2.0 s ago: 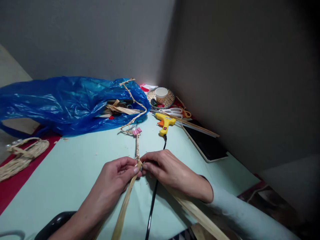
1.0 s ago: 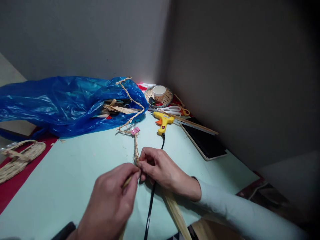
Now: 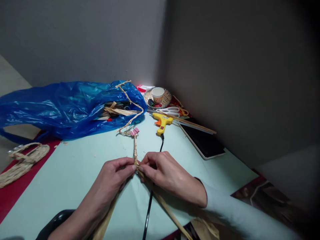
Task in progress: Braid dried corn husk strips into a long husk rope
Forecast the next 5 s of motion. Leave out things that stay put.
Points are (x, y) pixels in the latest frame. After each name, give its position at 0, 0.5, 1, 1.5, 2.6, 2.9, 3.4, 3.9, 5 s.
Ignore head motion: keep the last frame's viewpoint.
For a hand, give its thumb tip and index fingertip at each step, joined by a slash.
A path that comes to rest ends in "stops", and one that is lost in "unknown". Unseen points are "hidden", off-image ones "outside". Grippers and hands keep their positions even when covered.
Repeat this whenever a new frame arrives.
left hand: (139, 166)/(140, 168) (140, 167)/(140, 174) (139, 164)/(140, 166) (138, 167)/(143, 166) (138, 197)/(148, 186) (141, 164)/(142, 166) (139, 166)/(136, 179) (141, 171)/(135, 179) (136, 171)/(142, 173)
right hand: (142, 166)/(142, 173) (141, 180)/(138, 183) (136, 167)/(136, 162) (137, 167)/(137, 176) (135, 167)/(139, 170) (136, 166)/(140, 169) (139, 171)/(141, 176) (142, 179)/(140, 182) (135, 172)/(136, 179)

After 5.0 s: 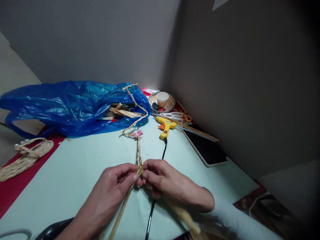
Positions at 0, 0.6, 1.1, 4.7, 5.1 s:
braided corn husk rope with loose strips: (139, 149) (140, 149) (139, 148) hidden (129, 141)
left hand: (141, 173)/(146, 176) (135, 171)/(135, 177) (149, 195)/(152, 186) unknown
right hand: (140, 174)/(141, 181) (139, 166)/(139, 181) (139, 171)/(140, 182) (137, 129)/(137, 131) (135, 125)/(135, 130)

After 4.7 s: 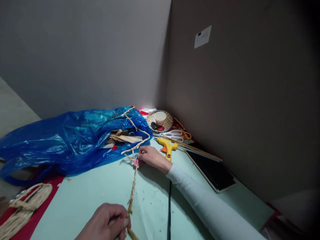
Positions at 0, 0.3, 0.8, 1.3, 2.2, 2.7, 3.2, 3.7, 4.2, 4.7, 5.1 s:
braided corn husk rope with loose strips: hidden (133, 176) (136, 178) (109, 153) (130, 159) (141, 126) (120, 120) (134, 126) (136, 131) stops
pink binder clip: (136, 163) (138, 159) (141, 161) (141, 162) (142, 162) (142, 162) (142, 162) (142, 162) (143, 161) (142, 161) (140, 161)
right hand: (140, 158)/(140, 160) (137, 155)/(138, 160) (136, 153)/(140, 153) (136, 154)/(143, 152) (144, 142)/(144, 141) (147, 87)/(149, 87) (73, 49)/(73, 42) (141, 99)/(142, 98) (142, 149)/(145, 151) (143, 156)/(145, 159) (139, 158)/(139, 158)

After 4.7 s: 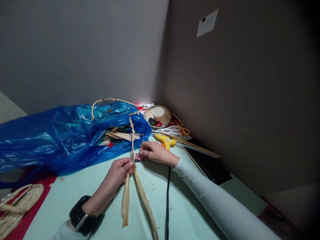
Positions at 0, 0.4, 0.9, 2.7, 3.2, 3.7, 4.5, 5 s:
left hand: (137, 160)/(134, 168) (138, 160)/(134, 166) (134, 159)/(131, 167) (134, 156)/(137, 155) (139, 162)/(141, 158) (144, 169)/(144, 175) (136, 170)/(136, 176) (138, 199)/(149, 181)
right hand: (141, 153)/(143, 156) (136, 155)/(136, 155) (136, 152)/(137, 154) outside/(116, 193) unknown

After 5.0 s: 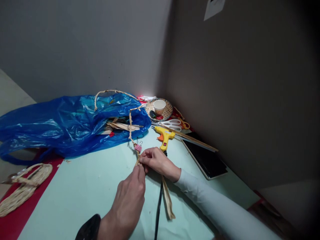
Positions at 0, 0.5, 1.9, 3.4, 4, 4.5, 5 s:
left hand: (133, 183)/(146, 169) (144, 162)/(144, 162) (143, 160)/(140, 160) (145, 163)/(144, 164) (143, 162)/(140, 167) (141, 162)/(140, 164) (145, 165)/(143, 167)
right hand: (140, 160)/(140, 165) (140, 158)/(140, 164) (140, 160)/(140, 167) (142, 159)/(142, 167) (143, 170)/(142, 171) (142, 158)/(142, 163) (142, 162)/(144, 172)

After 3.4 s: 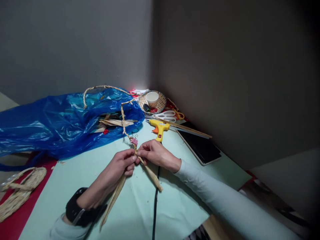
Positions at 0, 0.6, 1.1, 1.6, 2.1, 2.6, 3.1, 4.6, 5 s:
braided corn husk rope with loose strips: (122, 113) (122, 114) (118, 117) (118, 118) (118, 118) (118, 117) (119, 116) (122, 115) (119, 117)
left hand: (140, 156)/(139, 158) (138, 156)/(135, 160) (136, 156)/(136, 158) (139, 158)/(138, 161) (134, 155)/(135, 162) (145, 177)/(149, 177) (140, 156)/(140, 162) (138, 161)/(142, 166) (139, 170)/(143, 173)
right hand: (136, 153)/(137, 161) (138, 163)/(138, 164) (136, 152)/(137, 157) (137, 156)/(140, 165) (138, 157)/(139, 165) (138, 156)/(137, 166) (139, 155)/(137, 166) (138, 156)/(142, 167) (140, 158)/(145, 167)

